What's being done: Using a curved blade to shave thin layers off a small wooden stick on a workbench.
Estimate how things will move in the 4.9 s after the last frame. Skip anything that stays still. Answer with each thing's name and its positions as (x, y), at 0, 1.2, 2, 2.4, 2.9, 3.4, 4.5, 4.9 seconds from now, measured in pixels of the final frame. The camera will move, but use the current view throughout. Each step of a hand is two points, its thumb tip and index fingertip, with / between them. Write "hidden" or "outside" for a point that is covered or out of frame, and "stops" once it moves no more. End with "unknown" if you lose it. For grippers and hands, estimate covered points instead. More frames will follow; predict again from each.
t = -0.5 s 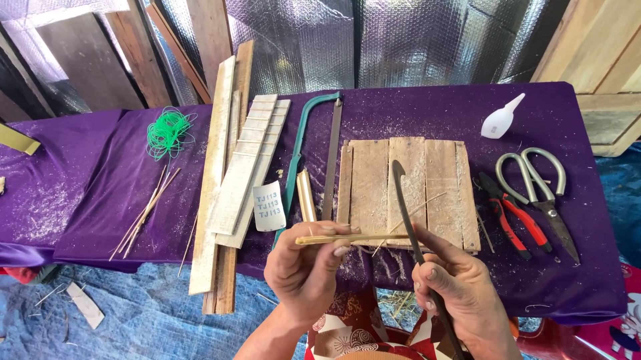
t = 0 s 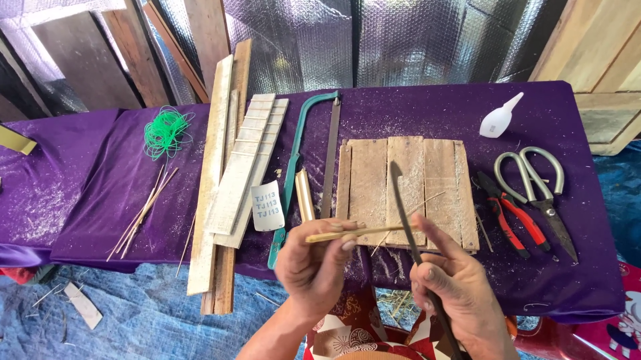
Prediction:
curved dark blade knife: (416, 254) (427, 248) (434, 243) (430, 247) (454, 236) (450, 234) (430, 240) (430, 240)
small wooden stick: (361, 232) (376, 224) (392, 229) (411, 239) (379, 222) (383, 219) (415, 237) (416, 237)
left hand: (350, 243)/(339, 234) (370, 231)/(360, 228) (390, 229)/(389, 221) (409, 237)/(404, 234) (370, 222)/(367, 216) (380, 223)/(384, 212) (406, 234)/(413, 229) (404, 235)/(413, 229)
right hand: (425, 272)/(416, 219) (449, 276)/(411, 230) (459, 291)/(423, 234) (452, 292)/(421, 234) (469, 281)/(452, 226) (467, 279)/(452, 216) (454, 288)/(425, 231) (455, 288)/(428, 235)

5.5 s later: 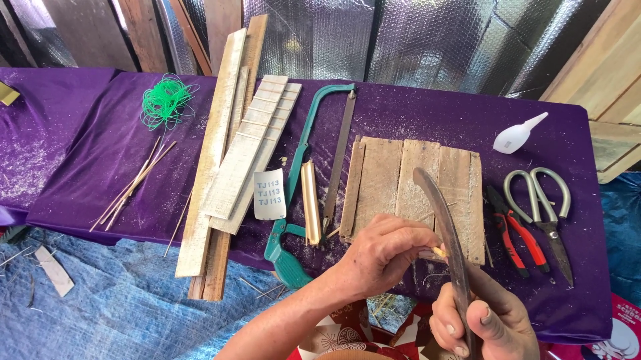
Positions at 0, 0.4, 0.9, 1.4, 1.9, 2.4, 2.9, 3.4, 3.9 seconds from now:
curved dark blade knife: (455, 255) (455, 255) (455, 254) (450, 258) (438, 265) (421, 263) (420, 260) (460, 255) (463, 262)
small wooden stick: (439, 251) (439, 251) (438, 251) (437, 254) (434, 251) (418, 236) (398, 226) (408, 220) (442, 252)
left hand: (427, 247)/(435, 241) (427, 247)/(435, 241) (421, 241)/(436, 240) (424, 247)/(435, 245) (425, 250)/(427, 247) (418, 244)/(415, 228) (376, 229)/(377, 221) (400, 219)/(406, 211) (437, 251)/(444, 241)
right hand: (478, 311)/(445, 249) (478, 309)/(446, 249) (479, 309)/(453, 250) (475, 308)/(447, 254) (455, 293)/(430, 241) (428, 265)/(412, 232) (429, 266)/(414, 229) (476, 275)/(434, 247) (493, 314)/(451, 250)

